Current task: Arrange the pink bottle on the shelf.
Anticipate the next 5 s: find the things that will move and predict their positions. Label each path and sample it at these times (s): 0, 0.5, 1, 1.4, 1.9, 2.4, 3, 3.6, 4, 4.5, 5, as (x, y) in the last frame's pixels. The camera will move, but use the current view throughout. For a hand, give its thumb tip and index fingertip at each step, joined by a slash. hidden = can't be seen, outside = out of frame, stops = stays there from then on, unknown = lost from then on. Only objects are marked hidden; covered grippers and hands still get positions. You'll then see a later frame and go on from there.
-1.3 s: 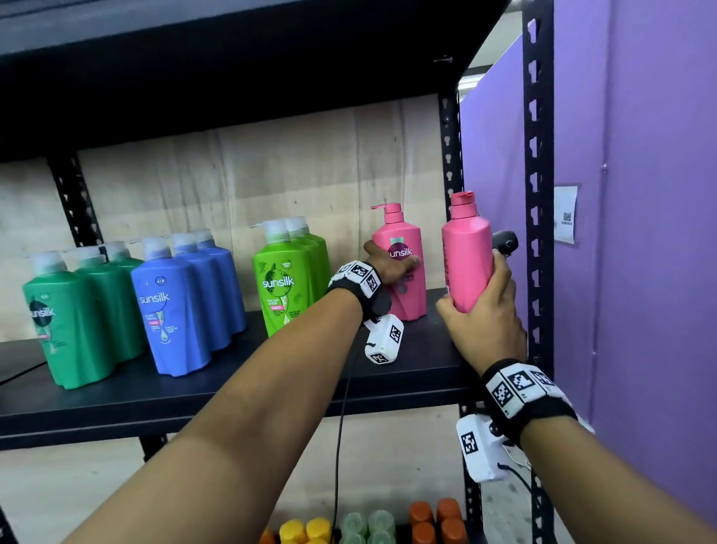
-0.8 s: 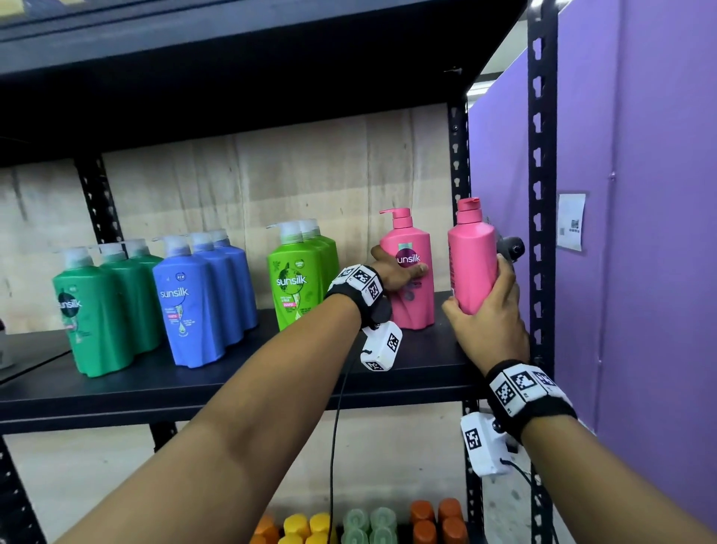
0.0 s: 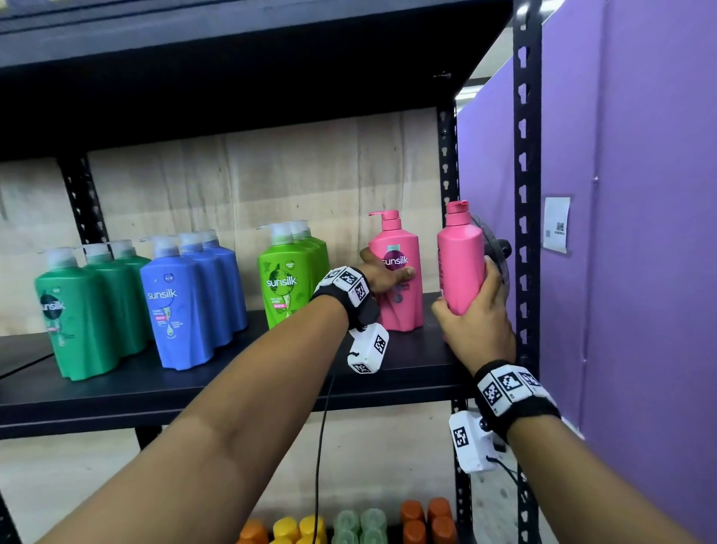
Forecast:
pink Sunsilk pump bottle: (462, 265) (462, 265) (456, 278) (431, 284) (417, 286) (400, 285) stops
left hand: (414, 270)/(370, 262) (414, 270)/(369, 262) (404, 281)/(396, 293) (408, 317)/(382, 293) (416, 327)/(388, 299) (407, 320)/(390, 291) (406, 317)/(376, 295) (410, 323)/(388, 306) (406, 323)/(387, 306) stops
right hand: (440, 304)/(487, 262) (439, 303)/(488, 262) (459, 275)/(478, 260) (448, 289)/(453, 270) (420, 301)/(439, 281) (420, 315)/(421, 275) (412, 306)/(418, 276) (416, 253)/(431, 233) (379, 205)/(371, 217) stops

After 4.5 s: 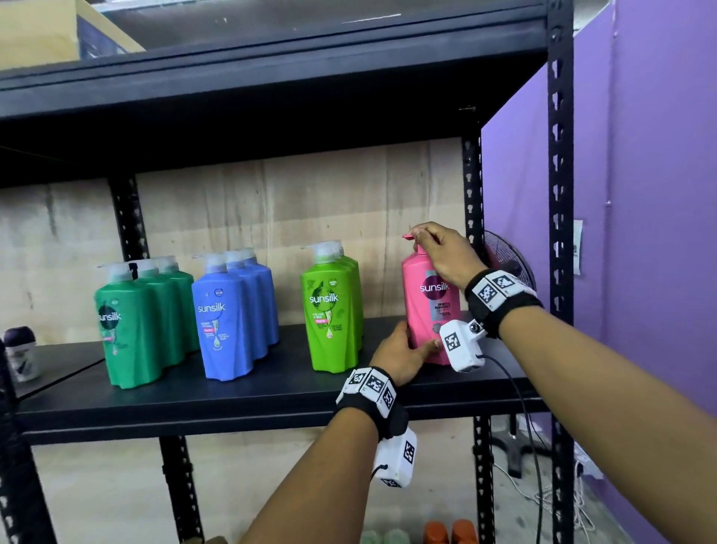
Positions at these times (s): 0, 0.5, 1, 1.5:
left hand: (440, 340)/(417, 325) (437, 340)/(418, 323) (441, 342)/(420, 327) (411, 340)/(409, 336)
right hand: (417, 229)/(408, 238) (418, 229)/(408, 237) (418, 241)/(428, 224) (430, 285)/(440, 260)

